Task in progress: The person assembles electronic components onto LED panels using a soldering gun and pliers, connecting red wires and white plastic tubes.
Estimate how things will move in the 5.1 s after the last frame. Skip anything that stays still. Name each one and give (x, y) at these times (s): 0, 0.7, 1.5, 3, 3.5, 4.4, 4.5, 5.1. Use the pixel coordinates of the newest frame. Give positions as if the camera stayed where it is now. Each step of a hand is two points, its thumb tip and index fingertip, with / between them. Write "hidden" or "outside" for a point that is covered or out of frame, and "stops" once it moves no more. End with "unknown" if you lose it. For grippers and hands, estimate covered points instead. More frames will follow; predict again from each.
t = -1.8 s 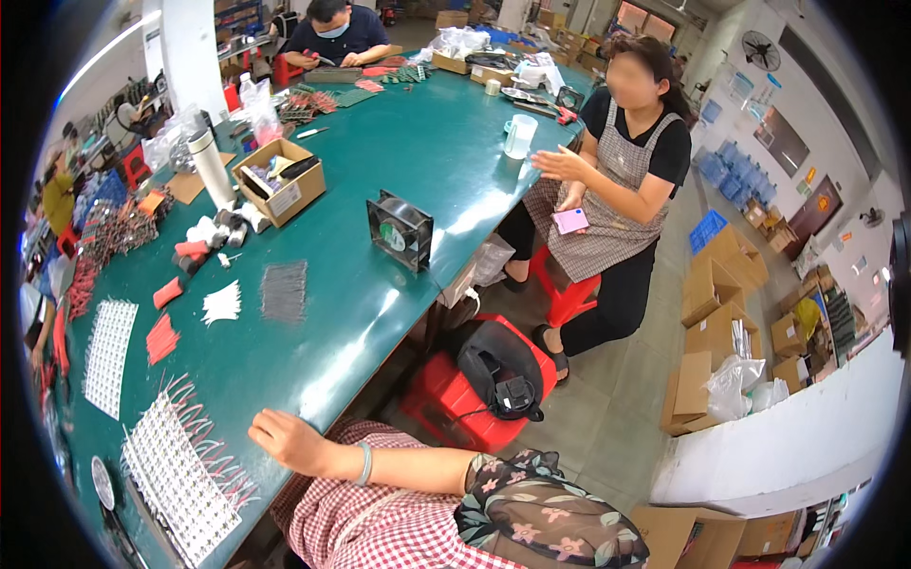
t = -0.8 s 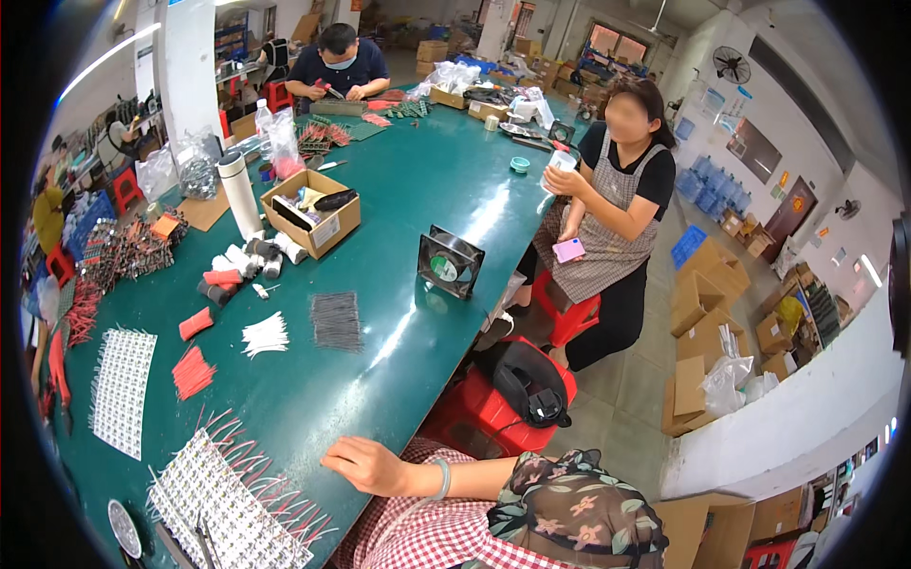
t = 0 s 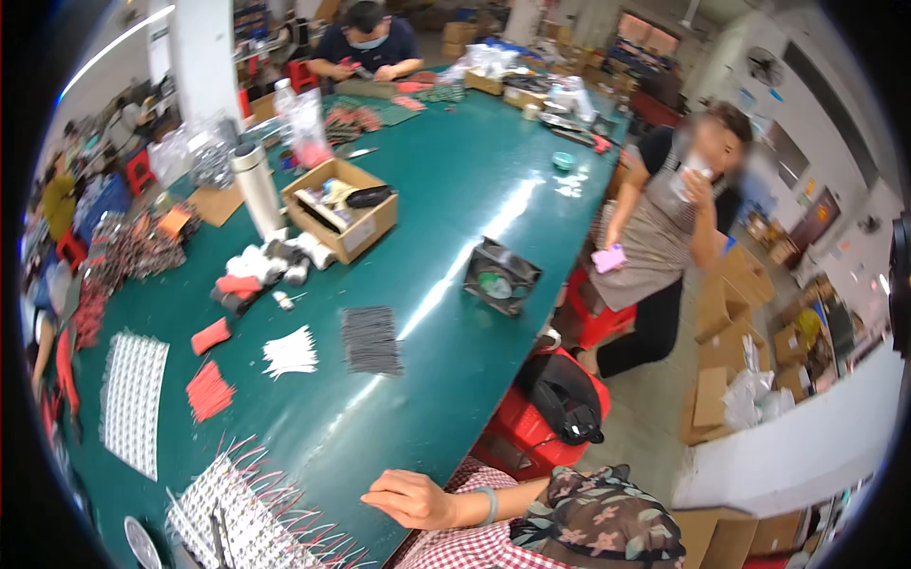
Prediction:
dark green soldering gun: (222, 549) outside outside outside outside outside outside outside
right hand: (375, 504)/(367, 498) (378, 501)/(368, 494) (377, 492)/(360, 490) (335, 560)/(317, 563) (334, 559)/(316, 563) (347, 568)/outside stops

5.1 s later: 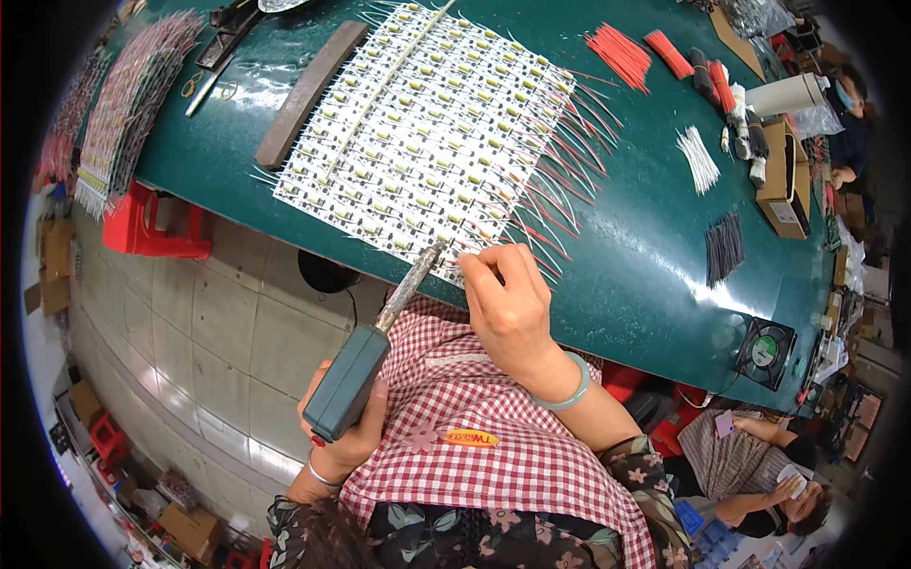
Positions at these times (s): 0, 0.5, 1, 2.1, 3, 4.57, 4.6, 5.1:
dark green soldering gun: (363, 353) (361, 359) (372, 356) (305, 319) (303, 205) (332, 160) (343, 163) (413, 176)
left hand: (376, 391)/(367, 377) (373, 395)/(364, 380) (380, 397)/(370, 384) (330, 353)/(307, 331) (326, 271)/(323, 297) (372, 203)/(355, 200) (368, 208)/(362, 192) (432, 234)/(398, 207)
right hand: (475, 277)/(468, 256) (467, 288)/(460, 277) (466, 292)/(458, 276) (480, 265)/(478, 248) (474, 248)/(479, 239) (520, 229)/(529, 215) (517, 229)/(525, 212) (550, 163)/(550, 145)

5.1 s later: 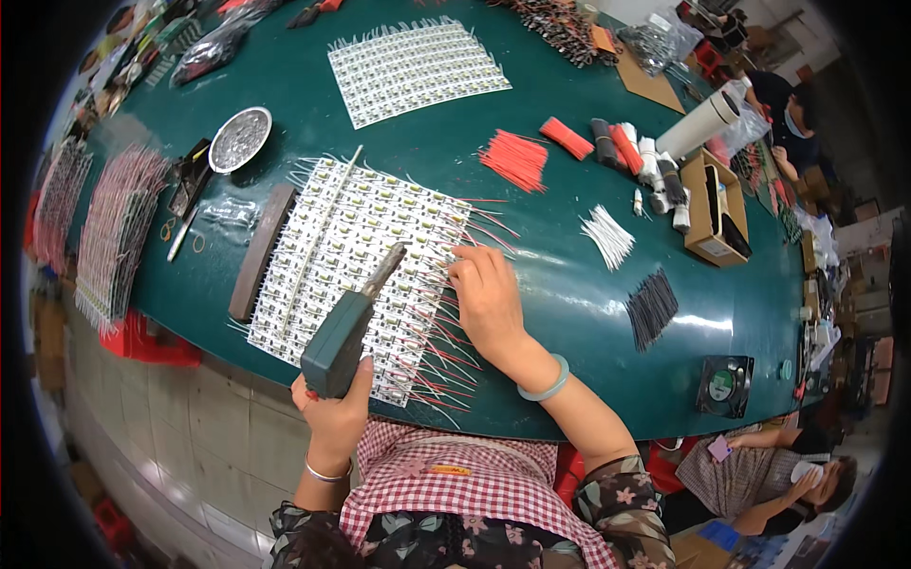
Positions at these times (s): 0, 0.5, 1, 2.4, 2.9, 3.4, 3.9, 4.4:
dark green soldering gun: (349, 320) (374, 305) (382, 297) hidden (296, 213) (265, 224) (261, 288) (292, 317)
left hand: (370, 364)/(342, 345) (384, 344)/(371, 336) (388, 338)/(378, 327) (257, 289)/(231, 273) (283, 350)/(261, 312) (266, 310)/(263, 279) (285, 319)/(280, 309) (326, 350)/(305, 331)
right hand: (461, 285)/(456, 273) (453, 279)/(448, 264) (447, 280)/(443, 266) (388, 261)/(395, 245) (392, 235)/(397, 215) (394, 222)/(395, 214) (419, 223)/(413, 220) (444, 233)/(440, 229)

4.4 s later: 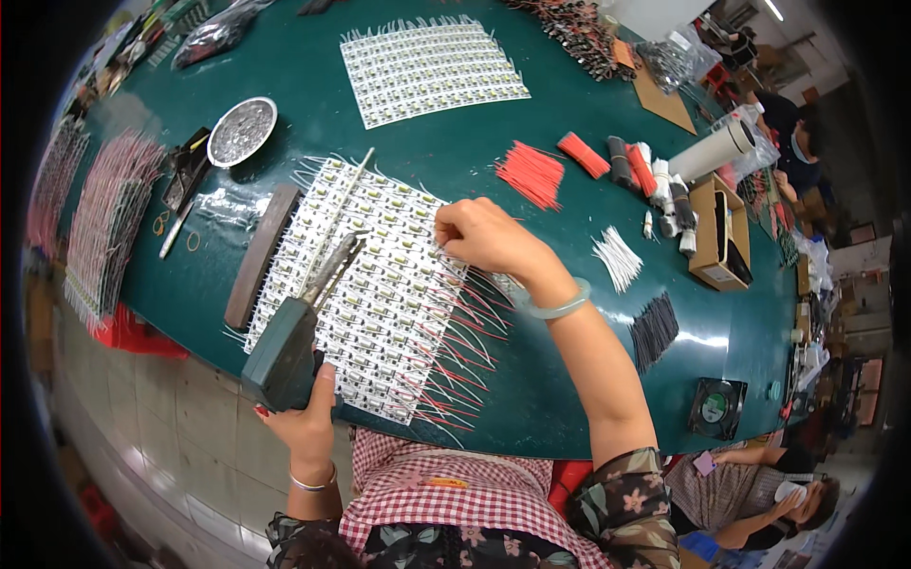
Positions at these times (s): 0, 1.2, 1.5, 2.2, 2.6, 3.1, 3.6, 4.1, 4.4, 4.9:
dark green soldering gun: (292, 330) (326, 327) (325, 327) (351, 329) (371, 326) (387, 313) (382, 313) (188, 294) (130, 216) (160, 254)
left hand: (327, 366)/(305, 344) (355, 369)/(336, 352) (355, 369)/(334, 353) (377, 376)/(353, 359) (386, 371)/(374, 362) (392, 355)/(384, 339) (391, 359)/(375, 345) (223, 322)/(209, 309) (167, 238)/(159, 238) (167, 272)/(176, 260)
right hand: (453, 245)/(448, 241) (451, 252)/(457, 248) (457, 226)/(464, 227) (457, 250)/(461, 246) (456, 248)/(462, 246) (456, 246)/(461, 246) (458, 245)/(460, 247) (458, 243)/(466, 242) (461, 227)/(467, 229) (566, 251)/(564, 241)

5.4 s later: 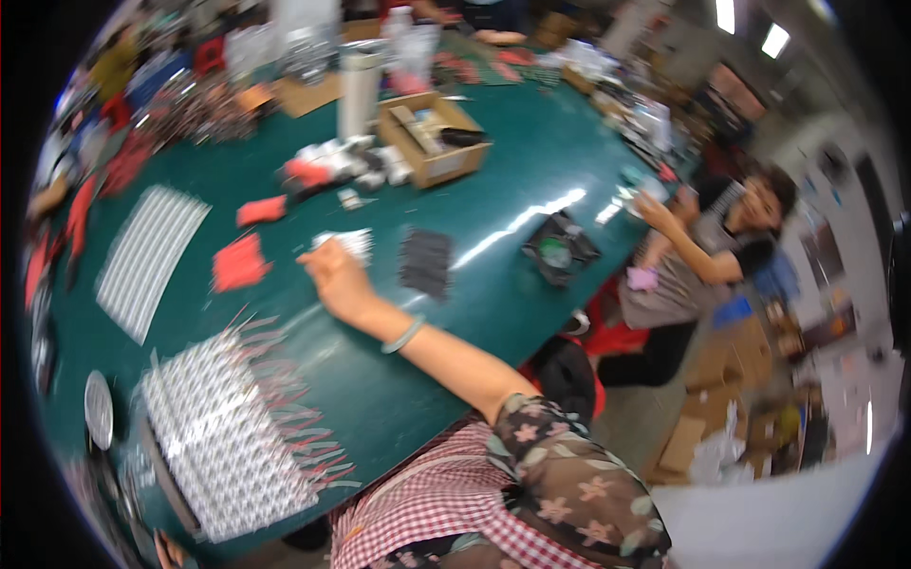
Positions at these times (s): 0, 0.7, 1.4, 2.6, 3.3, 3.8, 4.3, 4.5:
dark green soldering gun: (131, 519) (142, 521) (153, 523) (145, 512) stops
long thin pale rod: (182, 441) (182, 441) (182, 441) (156, 468) (321, 555) (301, 542) (246, 476) (236, 458)
left hand: (169, 549)/(156, 533) (146, 538)/(154, 536) (149, 525)/(164, 523) (198, 530)/(198, 532) outside outside (299, 546)/(295, 544) (283, 526)/(280, 526)
right hand: (311, 268)/(306, 262) (349, 323)/(345, 295) (321, 458)/(277, 413) (336, 465)/(288, 420) (314, 496)/(260, 462) unknown

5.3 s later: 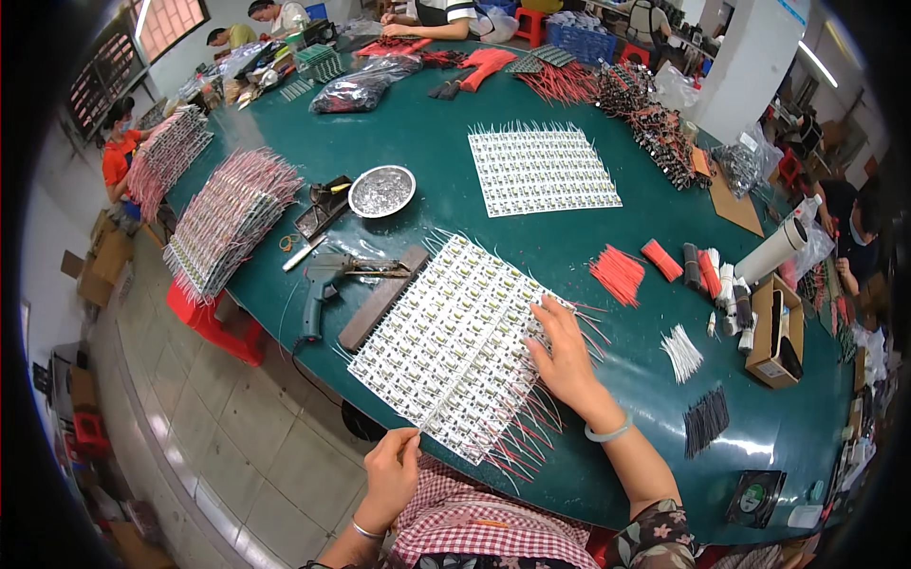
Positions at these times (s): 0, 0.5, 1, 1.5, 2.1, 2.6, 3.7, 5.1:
long thin pale rod: (471, 361) (478, 344) (477, 340) (480, 338) (491, 336) (502, 346) (492, 349) (499, 359)
left hand: (415, 440)/(414, 434) (422, 420)/(422, 414) (422, 422)/(427, 409) (422, 413)/(427, 402) (436, 415)/(444, 404) (443, 428)/(455, 413) (437, 421)/(452, 399) (435, 441)/(474, 392)
right hand: (527, 344)/(535, 307) (548, 286)/(544, 264) (539, 276)/(522, 275) (531, 276)/(523, 275) (530, 276)/(529, 274) (541, 288)/(544, 287) (531, 295)/(538, 288) (530, 309)/(538, 303)

